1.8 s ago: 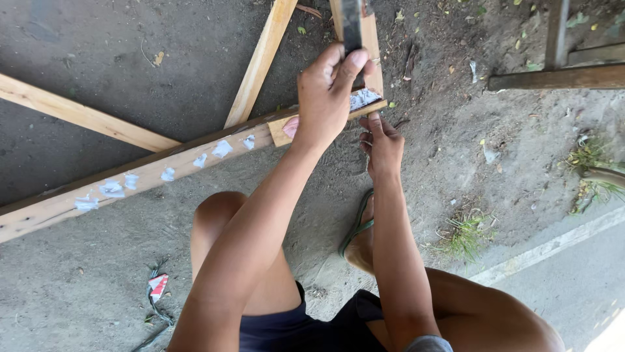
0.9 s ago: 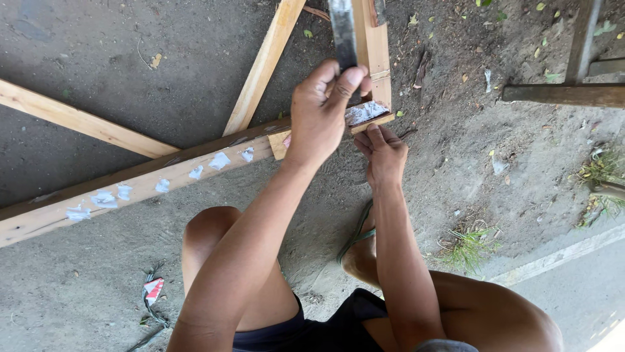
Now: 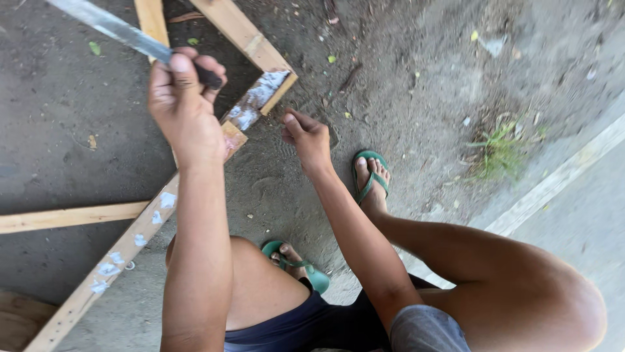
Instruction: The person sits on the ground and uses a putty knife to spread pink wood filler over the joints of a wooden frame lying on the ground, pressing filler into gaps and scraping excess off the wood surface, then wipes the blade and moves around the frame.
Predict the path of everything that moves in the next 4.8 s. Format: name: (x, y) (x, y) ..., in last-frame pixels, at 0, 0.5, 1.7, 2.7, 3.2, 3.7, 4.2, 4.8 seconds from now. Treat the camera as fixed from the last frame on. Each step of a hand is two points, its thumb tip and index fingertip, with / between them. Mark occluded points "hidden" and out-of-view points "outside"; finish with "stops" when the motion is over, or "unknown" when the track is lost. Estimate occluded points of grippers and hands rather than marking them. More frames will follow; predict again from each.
metal putty knife with dark handle: (135, 38) (169, 22) (285, 86) (342, 120) (327, 121) (340, 126) (249, 91) (200, 63)
left hand: (178, 59)/(191, 57) (220, 49)/(226, 52) (298, 116)/(289, 123) (285, 104)/(288, 86) (292, 107)/(302, 94) (321, 146)/(314, 134) (258, 114)/(254, 118) (207, 61)/(211, 50)
right hand: (284, 108)/(282, 100) (276, 94)/(279, 89) (308, 145)/(303, 125) (337, 124)/(331, 127) (322, 131)/(315, 133) (338, 133)/(321, 123) (317, 115)/(304, 104) (264, 109)/(263, 111)

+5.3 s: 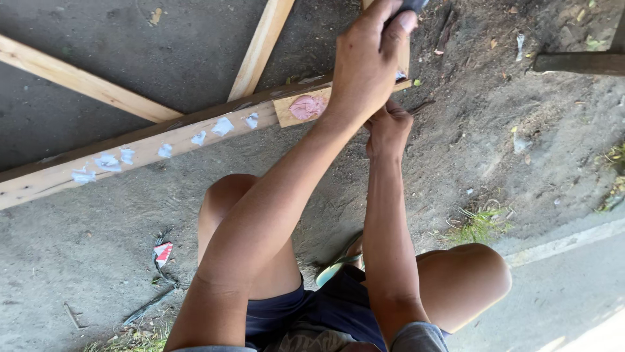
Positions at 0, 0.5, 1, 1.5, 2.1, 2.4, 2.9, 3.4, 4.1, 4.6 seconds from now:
metal putty knife with dark handle: (412, 6) (442, 17) (490, 70) (548, 171) (621, 188) (609, 170) (606, 177) outside outside (606, 161)
left hand: (409, 20)/(413, 9) (431, 39)/(430, 39) (440, 116)/(433, 119) (444, 179)/(448, 162) (428, 109)/(432, 105) (424, 108)/(429, 107) (418, 106)/(427, 85) (430, 108)/(431, 81) (407, 89)/(402, 75) (427, 110)/(419, 88)
right hand: (374, 97)/(366, 96) (371, 99)/(366, 96) (491, 187)/(485, 148) (532, 188)/(508, 180) (617, 203)/(583, 197) (605, 182)/(576, 177) (607, 187)/(578, 183) outside/(604, 201) (611, 206)/(588, 196) (580, 171)/(555, 168)

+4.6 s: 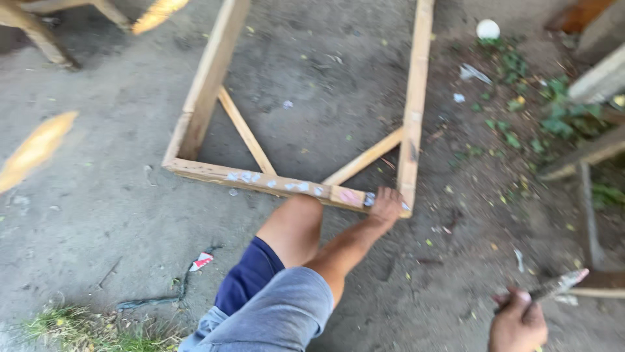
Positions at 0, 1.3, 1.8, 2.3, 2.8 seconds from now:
metal putty knife with dark handle: (545, 291) (485, 253) (454, 239) (307, 185) (328, 185)
left hand: (404, 197)/(402, 187) (413, 206)/(415, 205) (429, 259)/(431, 254) (295, 178)/(301, 181) (321, 193)/(317, 183)
right hand: (521, 289)/(505, 287) (473, 265)/(463, 265) (444, 250)/(440, 243) (429, 242)/(436, 236) (433, 247)/(442, 239)

